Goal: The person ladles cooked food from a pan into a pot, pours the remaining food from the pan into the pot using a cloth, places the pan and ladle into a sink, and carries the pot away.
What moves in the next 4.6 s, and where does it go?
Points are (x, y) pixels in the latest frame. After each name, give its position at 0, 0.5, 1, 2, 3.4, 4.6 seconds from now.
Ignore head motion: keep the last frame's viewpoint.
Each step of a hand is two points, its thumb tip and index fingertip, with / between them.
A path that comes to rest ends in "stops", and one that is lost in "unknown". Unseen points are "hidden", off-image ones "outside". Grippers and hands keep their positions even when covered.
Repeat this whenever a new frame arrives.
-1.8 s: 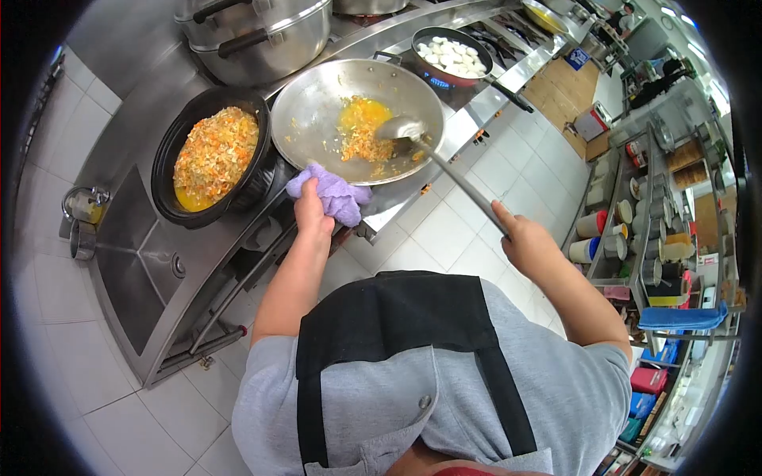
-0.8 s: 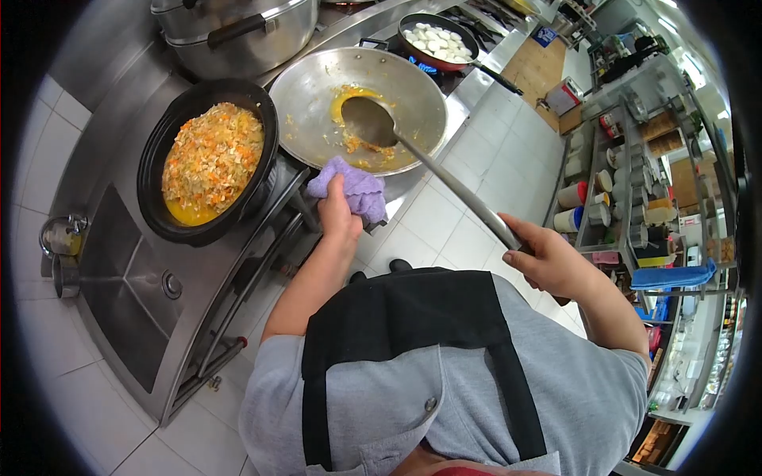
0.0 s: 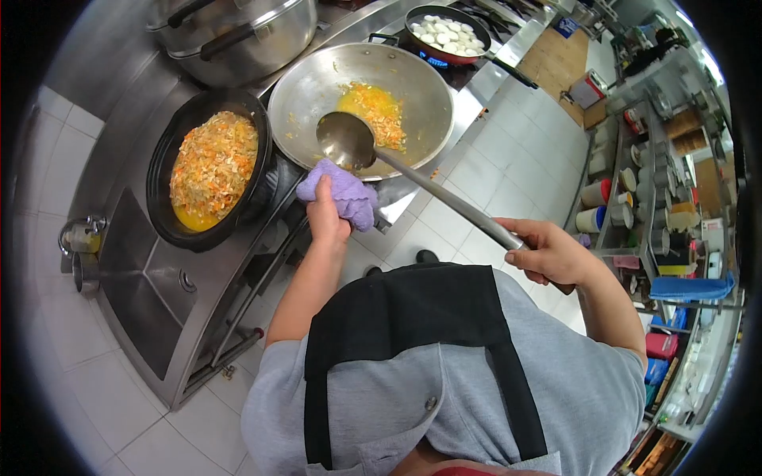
steel wok: (361, 111) (369, 108) (368, 108) (377, 101) (331, 157) (157, 287)
long metal ladle: (431, 188) (475, 144) (423, 98) (458, 117) (454, 38) (253, 159)
purple cloth: (343, 193) (326, 189) (321, 190) (330, 171) (438, 432) (190, 360)
left hand: (326, 175)/(332, 174) (304, 170)/(302, 172) (297, 166)/(299, 170) (309, 148)/(311, 145) outside (168, 372)/(162, 365)
right hand: (513, 259)/(497, 224) (557, 181)/(530, 160) (476, 137)/(458, 119) (540, 151)/(524, 128) (545, 85)/(514, 53) (366, 112)/(330, 114)

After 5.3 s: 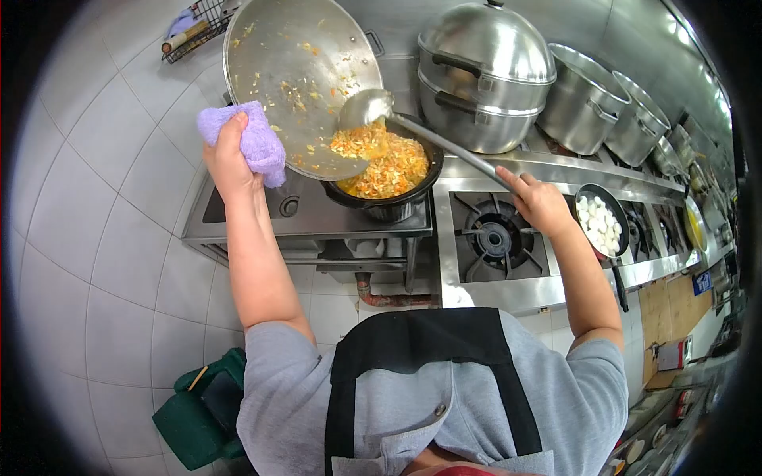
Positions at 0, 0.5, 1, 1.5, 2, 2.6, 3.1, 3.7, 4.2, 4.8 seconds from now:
steel wok: (304, 86) (320, 67) (308, 62) (300, 69) (308, 49) (336, 37) (310, 54) (203, 102) (250, 151) (274, 184)
long metal ladle: (433, 138) (424, 103) (460, 153) (394, 125) (448, 151) (461, 168) (413, 115) (270, 173) (285, 187) (298, 194)
purple cloth: (250, 140) (267, 126) (261, 122) (244, 116) (240, 102) (259, 90) (219, 117) (163, 148) (226, 160) (233, 208)
left hand: (238, 114)/(238, 113) (256, 101)/(254, 97) (247, 99)/(245, 97) (228, 95)/(232, 92) (225, 77)/(226, 75) (247, 61)/(244, 61) (196, 88)/(199, 88) (152, 125)/(158, 126) (221, 144)/(222, 144) (232, 198)/(230, 198)
right hand: (519, 199)/(502, 167) (493, 179)/(485, 143) (553, 227)/(536, 184) (474, 208)/(463, 169) (544, 212)/(527, 179) (563, 218)/(546, 188) (495, 196)/(481, 163) (270, 177)/(273, 167) (269, 184)/(273, 189) (275, 197)/(287, 199)

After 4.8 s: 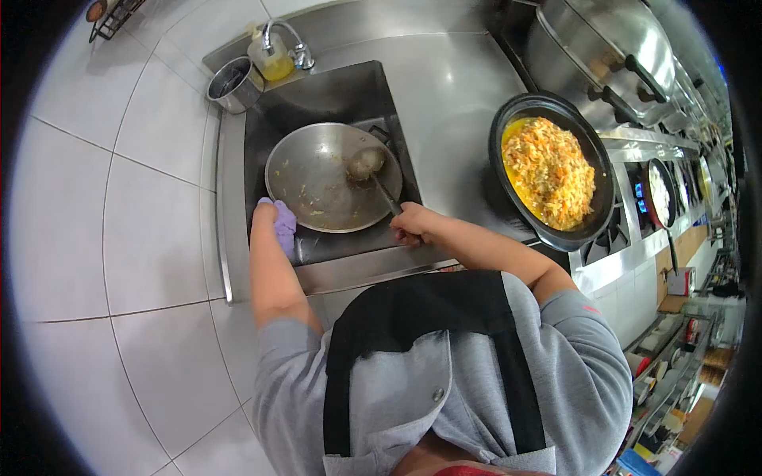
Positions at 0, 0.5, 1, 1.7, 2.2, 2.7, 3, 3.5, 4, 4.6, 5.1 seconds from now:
steel wok: (332, 177) (340, 192) stops
long metal ladle: (383, 190) (378, 188) (380, 189) (376, 205) stops
purple cloth: (282, 224) (301, 125) (319, 81) (308, 59) (410, 64) (447, 111) (545, 203) (653, 278) (624, 251) (637, 255) (637, 255)
left hand: (276, 212)/(271, 211) (295, 105)/(288, 92) (313, 56)/(310, 56) (304, 69)/(284, 49) (410, 34)/(411, 23) (443, 84)/(454, 72) (540, 182)/(556, 109) (663, 293)/(678, 253) (629, 191)/(621, 171) (521, 156)/(506, 148) (513, 145)/(496, 124)
right hand: (391, 226)/(396, 216) (403, 225)/(399, 202) (422, 230)/(409, 216) (442, 234)/(431, 220) (445, 234)/(431, 219) (477, 272)/(464, 255) (520, 294)/(506, 277) (653, 289)/(657, 264) (633, 252)/(637, 252) (615, 183)/(610, 182) (617, 198)/(613, 187)

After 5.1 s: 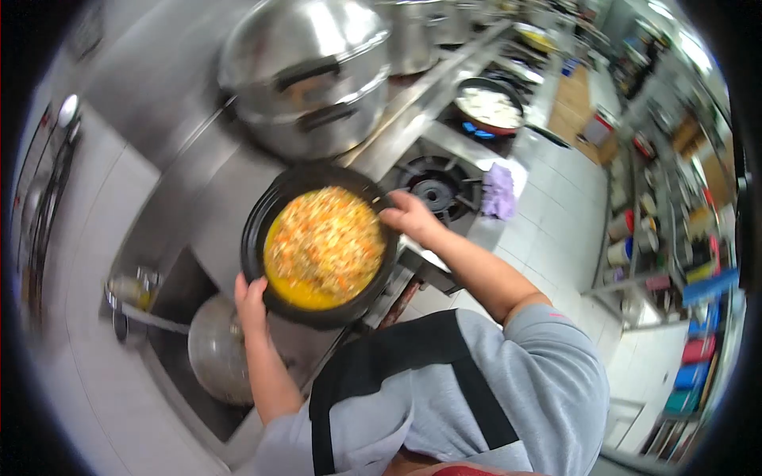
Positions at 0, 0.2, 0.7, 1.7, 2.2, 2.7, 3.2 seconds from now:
black pot of food: (321, 245) (326, 242) (562, 287) (709, 340) stops
left hand: (260, 279)/(251, 264) (255, 282)/(248, 256) (499, 333)/(496, 287) (718, 300)/(717, 301) stops
right hand: (382, 217)/(382, 203) (403, 216)/(399, 200) (640, 298)/(631, 277) (711, 374)/(711, 372) stops

